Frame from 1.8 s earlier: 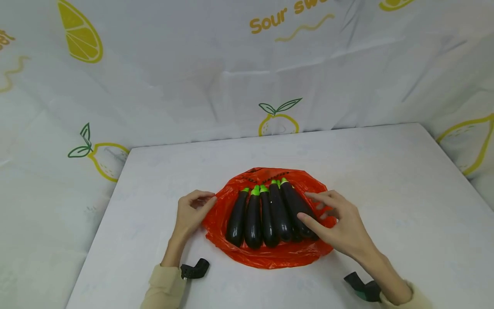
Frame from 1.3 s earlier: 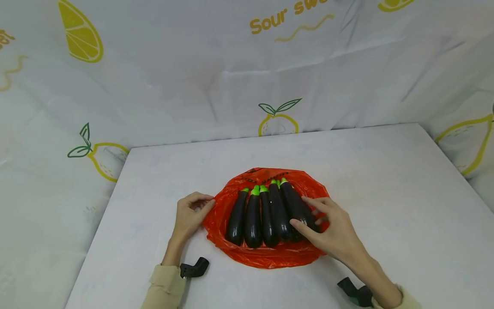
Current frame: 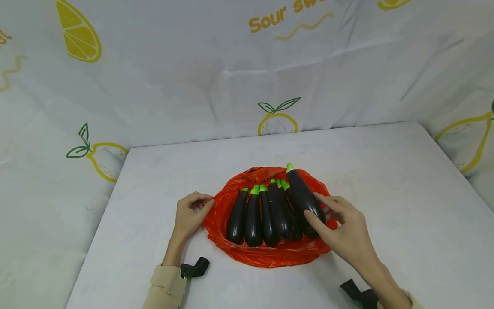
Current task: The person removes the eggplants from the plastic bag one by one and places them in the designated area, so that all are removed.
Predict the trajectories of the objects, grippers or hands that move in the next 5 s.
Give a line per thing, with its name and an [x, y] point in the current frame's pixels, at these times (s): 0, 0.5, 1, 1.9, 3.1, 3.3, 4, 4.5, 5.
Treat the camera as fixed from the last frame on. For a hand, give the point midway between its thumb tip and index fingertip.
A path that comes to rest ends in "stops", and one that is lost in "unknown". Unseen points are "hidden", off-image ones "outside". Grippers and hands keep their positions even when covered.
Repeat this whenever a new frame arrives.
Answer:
dark purple eggplant: [306, 198] [328, 183] [336, 180] [343, 183] stops
right hand: [316, 206] [339, 194] [348, 189] [353, 190] [351, 194] [351, 194] [351, 191] [341, 194] [317, 203]

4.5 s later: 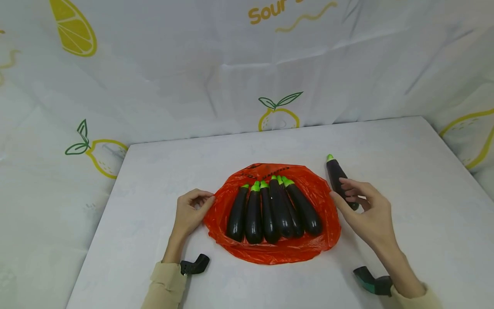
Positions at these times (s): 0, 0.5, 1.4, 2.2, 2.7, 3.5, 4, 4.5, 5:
dark purple eggplant with a white speck: [280, 207] [280, 207] [280, 207] [280, 207] [280, 206] [283, 203] [296, 198] [307, 189] [319, 184]
right hand: [343, 191] [318, 200] [292, 208] [284, 212] [286, 212] [291, 213] [304, 204] [316, 197] [328, 193]

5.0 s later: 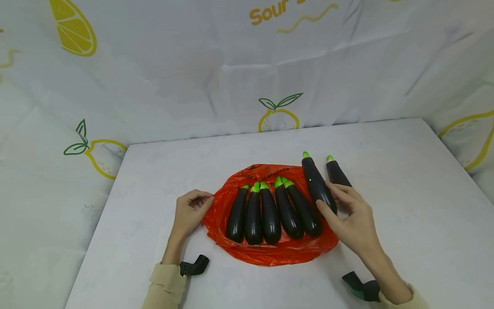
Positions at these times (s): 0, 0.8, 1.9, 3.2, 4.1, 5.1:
dark purple eggplant with a white speck: [319, 185] [351, 175] [364, 178] [359, 181] stops
right hand: [328, 194] [361, 185] [377, 183] [371, 188] [373, 188] [363, 188]

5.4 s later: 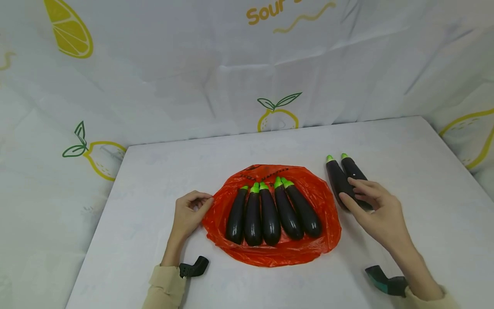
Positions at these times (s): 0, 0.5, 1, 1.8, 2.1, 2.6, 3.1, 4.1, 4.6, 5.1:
dark purple eggplant: [303, 209] [303, 209] [303, 209] [303, 207] [303, 207] [303, 207] [303, 207] [303, 204] [305, 202] [313, 196]
right hand: [351, 191] [337, 197] [321, 202] [311, 209] [310, 210] [310, 210] [310, 210] [312, 208] [314, 206] [322, 202]

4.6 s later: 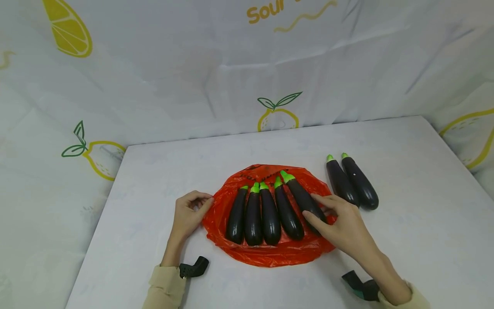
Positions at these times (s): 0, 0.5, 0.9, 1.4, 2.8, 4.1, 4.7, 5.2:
dark purple eggplant: [306, 202] [313, 196] [324, 191] [341, 183] [382, 172] [380, 177] [378, 178] [374, 179]
right hand: [314, 206] [322, 202] [333, 196] [352, 188] [395, 177] [393, 180] stops

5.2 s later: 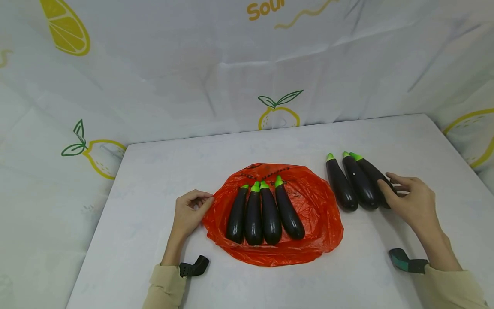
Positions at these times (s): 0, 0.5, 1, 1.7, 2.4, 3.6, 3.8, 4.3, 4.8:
right hand: [393, 180] [394, 180] [394, 181] [383, 179] [356, 186] [310, 203] [304, 207] [293, 211] [291, 214]

